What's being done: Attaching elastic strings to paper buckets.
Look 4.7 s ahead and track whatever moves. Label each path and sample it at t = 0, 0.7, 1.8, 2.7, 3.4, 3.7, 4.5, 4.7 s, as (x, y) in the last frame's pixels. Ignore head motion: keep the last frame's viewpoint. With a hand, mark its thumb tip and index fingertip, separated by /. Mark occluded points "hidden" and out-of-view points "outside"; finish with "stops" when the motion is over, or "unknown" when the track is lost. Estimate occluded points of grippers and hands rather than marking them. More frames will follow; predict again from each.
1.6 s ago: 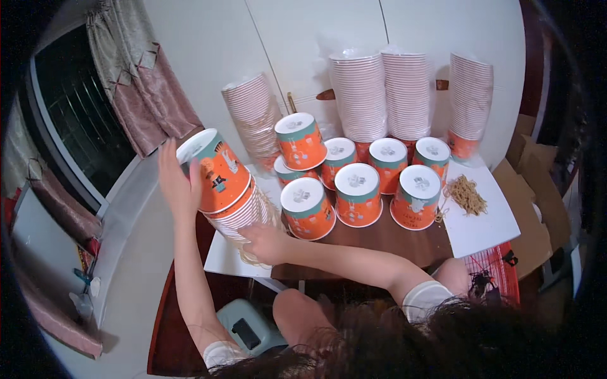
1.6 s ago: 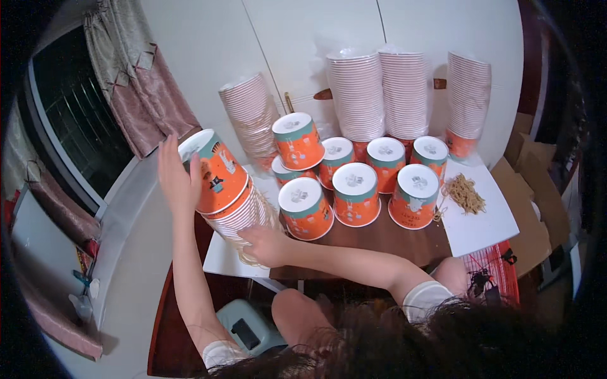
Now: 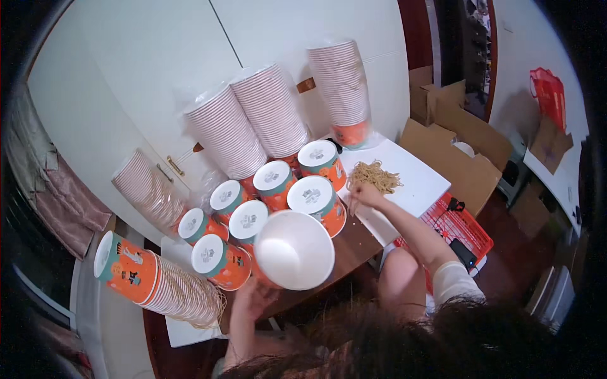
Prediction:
orange paper bucket: (293, 251) (290, 269) stops
gold elastic string: (353, 203) (314, 146) (175, 158) (277, 252) (264, 210) (274, 264) (280, 288) (270, 283)
gold elastic string: hidden hidden (355, 197) (325, 220) stops
left hand: (249, 274)/(253, 272) (270, 291)/(272, 284) (159, 150)/(167, 144) (246, 231)/(241, 239) (237, 260)/(246, 264) (262, 267)/(263, 268) (266, 286)/(257, 283) (260, 284)/(259, 289)
right hand: (347, 197)/(351, 197) (318, 123)/(321, 123) (367, 186)/(372, 188) (258, 222)/(258, 224) (298, 147)/(298, 150) (265, 246)/(253, 231) (269, 277)/(270, 276) (274, 283)/(275, 281)

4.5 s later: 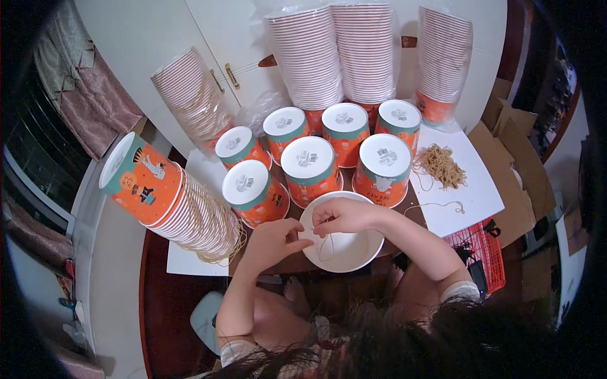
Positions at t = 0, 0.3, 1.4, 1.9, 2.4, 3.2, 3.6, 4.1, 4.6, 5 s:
gold elastic string: (324, 248) (312, 238) (307, 256) (318, 246) (312, 246) (316, 248) (311, 255) stops
left hand: (309, 241)/(299, 234) (300, 235)/(296, 239) (299, 245)/(299, 249) (293, 236)/(295, 236) (302, 237)/(309, 245) (305, 247)/(304, 242) (295, 259)/(295, 254) (300, 264)/(302, 259) stops
right hand: (318, 233)/(318, 231) (318, 240)/(319, 237) (315, 256)/(315, 253) (313, 241)/(311, 239) (314, 237)/(311, 233) (313, 241)/(312, 236) (315, 253)/(315, 249) stops

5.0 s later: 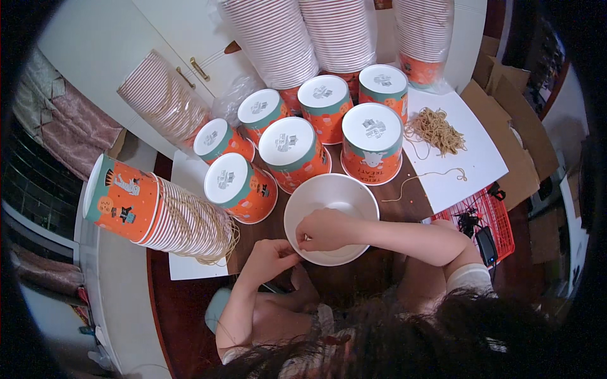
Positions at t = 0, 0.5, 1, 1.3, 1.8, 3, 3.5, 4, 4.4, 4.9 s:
gold elastic string: (303, 249) (306, 247) (303, 248) (301, 251) (301, 246) (297, 237) (297, 239) (309, 246) stops
left hand: (297, 256)/(299, 250) (300, 252)/(304, 249) (290, 258)/(293, 257) (274, 257)/(275, 257) (278, 226)/(280, 222) (291, 230)/(288, 225) (295, 232)/(286, 225) (286, 247)/(283, 241) (283, 244)/(283, 236) (290, 243)/(290, 235)
right hand: (305, 245)/(306, 241) (307, 243)/(307, 241) (311, 246)/(303, 233) (315, 245)/(305, 233) (321, 222)/(311, 217) (310, 258)/(311, 255) (297, 242)/(295, 227) stops

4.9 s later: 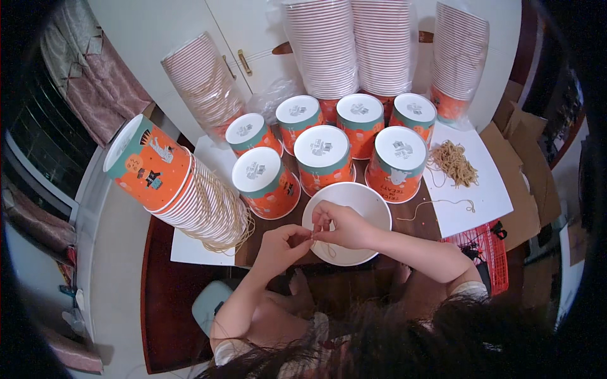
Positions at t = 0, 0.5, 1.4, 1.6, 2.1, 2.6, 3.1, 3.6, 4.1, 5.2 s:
gold elastic string: (327, 247) (327, 246) (322, 244) (327, 250) (329, 247) (327, 245) (310, 236) (308, 236) (309, 241) (310, 224)
left hand: (309, 241)/(309, 234) (308, 237)/(309, 231) (309, 236)/(304, 220) (309, 235)/(303, 220) (313, 242)/(306, 219) (307, 235)/(301, 223) (303, 236)/(302, 218) (296, 233)/(301, 215) (304, 237)/(303, 234) (304, 232)/(302, 223)
right hand: (315, 237)/(317, 223) (319, 234)/(320, 225) (321, 241)/(319, 233) (321, 240)/(319, 234) (321, 233)/(320, 228) (317, 233)/(318, 231) (317, 237)/(316, 233) (319, 236)/(318, 234) (320, 235)/(318, 230) (315, 222)/(312, 213)

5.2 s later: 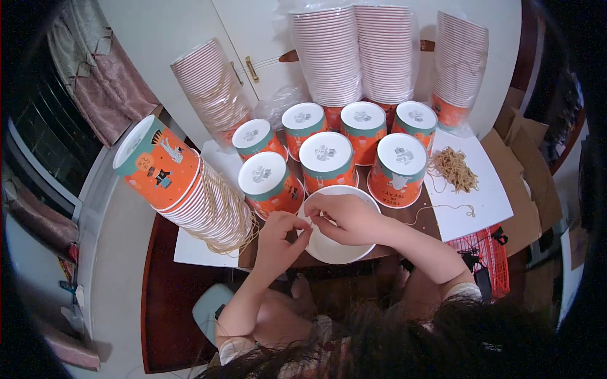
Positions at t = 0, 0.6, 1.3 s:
left hand: (307, 234)/(305, 225) (304, 247)/(301, 242) (303, 251)/(307, 240)
right hand: (318, 223)/(316, 214) (329, 196)/(330, 189) (325, 205)/(327, 198)

